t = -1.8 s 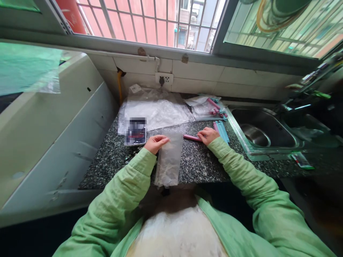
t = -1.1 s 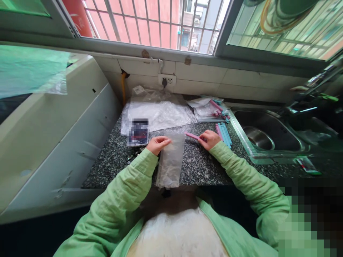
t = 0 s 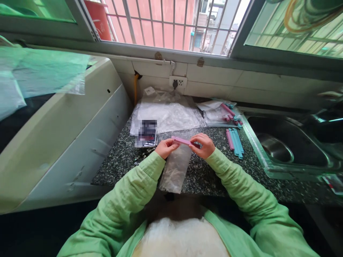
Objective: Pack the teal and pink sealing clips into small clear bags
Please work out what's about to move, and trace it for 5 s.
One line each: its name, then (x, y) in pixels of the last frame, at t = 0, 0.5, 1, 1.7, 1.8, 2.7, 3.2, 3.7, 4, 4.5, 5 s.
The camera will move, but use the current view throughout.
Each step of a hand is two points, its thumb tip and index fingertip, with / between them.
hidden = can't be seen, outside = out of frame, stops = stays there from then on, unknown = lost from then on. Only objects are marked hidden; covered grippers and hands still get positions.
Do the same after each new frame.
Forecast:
left hand: (181, 145)/(180, 145) (179, 142)/(176, 144) (177, 137)/(176, 146) (177, 136)/(172, 146) (177, 136)/(172, 146) (176, 137)/(173, 144) (176, 137)/(173, 143) (175, 135)/(174, 142) (178, 140)/(176, 143) (177, 141)/(175, 142) (176, 138)/(173, 141)

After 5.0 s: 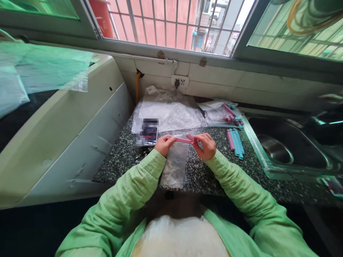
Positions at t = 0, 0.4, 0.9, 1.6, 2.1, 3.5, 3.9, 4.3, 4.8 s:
pink sealing clip: (186, 140) (190, 141) (195, 142) (195, 142) (196, 142) (194, 144) (198, 139) (194, 137) (195, 140)

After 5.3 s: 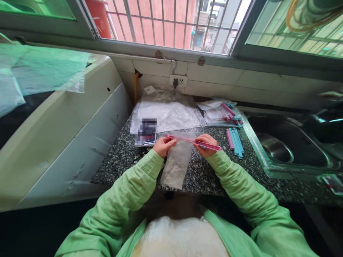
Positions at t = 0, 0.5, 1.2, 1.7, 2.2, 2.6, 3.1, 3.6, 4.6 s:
small clear plastic bag: (177, 160) (175, 160) (175, 160) (175, 160) (175, 162) (174, 162) (174, 163) (175, 163) (174, 170)
pink sealing clip: (193, 142) (192, 143) (191, 142) (190, 142) (186, 140) (183, 140) (182, 140) (181, 141) (183, 148)
right hand: (194, 143)/(195, 142) (192, 145)/(193, 143) (195, 145)/(194, 141) (194, 145)/(196, 143) (193, 146)/(190, 142) (191, 146)/(187, 142) (189, 147)/(185, 142) stops

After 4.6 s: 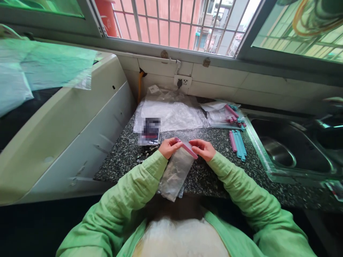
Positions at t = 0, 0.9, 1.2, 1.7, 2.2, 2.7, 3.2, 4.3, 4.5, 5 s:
small clear plastic bag: (177, 170) (178, 171) (178, 171) (180, 166) (183, 163) (185, 159) (186, 157) (191, 152) (191, 151) (193, 147)
pink sealing clip: (186, 148) (185, 147) (185, 147) (187, 143) (189, 140) (193, 136) (193, 136) (198, 131) (198, 131) (203, 128)
left hand: (185, 143)/(181, 146) (186, 143)/(182, 147) (185, 144)/(181, 148) (188, 147)/(184, 150) (189, 149)/(183, 153) (189, 150)/(186, 155) (190, 150)/(185, 155) stops
right hand: (191, 147)/(189, 143) (187, 152)/(187, 153) (187, 152)/(188, 153) (191, 147)/(190, 147) (194, 144)/(193, 144) (197, 141)/(196, 141) (197, 141)/(197, 141) (201, 136)/(201, 136) (202, 135)/(201, 136) (205, 133)/(205, 133)

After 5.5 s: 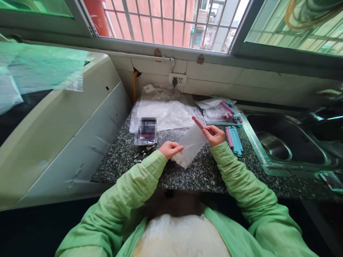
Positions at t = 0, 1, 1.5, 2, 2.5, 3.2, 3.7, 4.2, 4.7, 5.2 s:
small clear plastic bag: (191, 144) (194, 142) (191, 145) (187, 151) (183, 157) (182, 163) (181, 168) (185, 157) (184, 155) (183, 151)
pink sealing clip: (199, 125) (203, 123) (200, 125) (193, 130) (190, 134) (185, 138) (183, 144) (181, 136) (180, 134) (176, 131)
left hand: (186, 148)/(180, 154) (186, 149)/(180, 156) (185, 151)/(181, 155) (186, 150)/(180, 155) (186, 151)/(180, 155) (185, 148)/(181, 153) (182, 143)/(179, 145) (176, 135)/(174, 138) (174, 134)/(172, 137) (170, 132)/(168, 136)
right hand: (202, 129)/(202, 130) (206, 127)/(206, 126) (203, 130)/(203, 130) (198, 134)/(197, 134) (194, 138)/(193, 138) (190, 142)/(189, 142) (186, 146)/(187, 144) (188, 142)/(192, 147) stops

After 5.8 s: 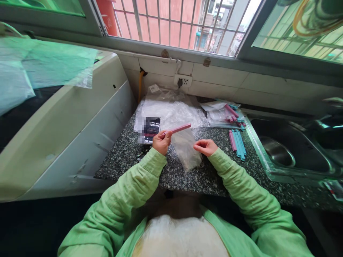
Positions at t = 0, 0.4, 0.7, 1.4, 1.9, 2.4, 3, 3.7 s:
small clear plastic bag: (186, 148) (186, 147) (185, 146) (184, 143) (184, 143) (189, 160) (191, 164) (219, 111)
pink sealing clip: (178, 129) (178, 128) (176, 128) (175, 126) (176, 127) (188, 138) (191, 142) (230, 100)
left hand: (172, 131)/(171, 135) (172, 131)/(170, 135) (171, 130)/(169, 134) (168, 129)/(166, 134) (169, 130)/(167, 133) (180, 136)/(178, 140) (190, 144)/(186, 143) (212, 111)/(211, 112)
right hand: (192, 147)/(194, 148) (194, 148)/(196, 149) (194, 148)/(195, 149) (197, 152)/(198, 152) (198, 153)/(200, 153) (198, 145)/(196, 140) (200, 145)/(199, 144) (232, 106)/(233, 106)

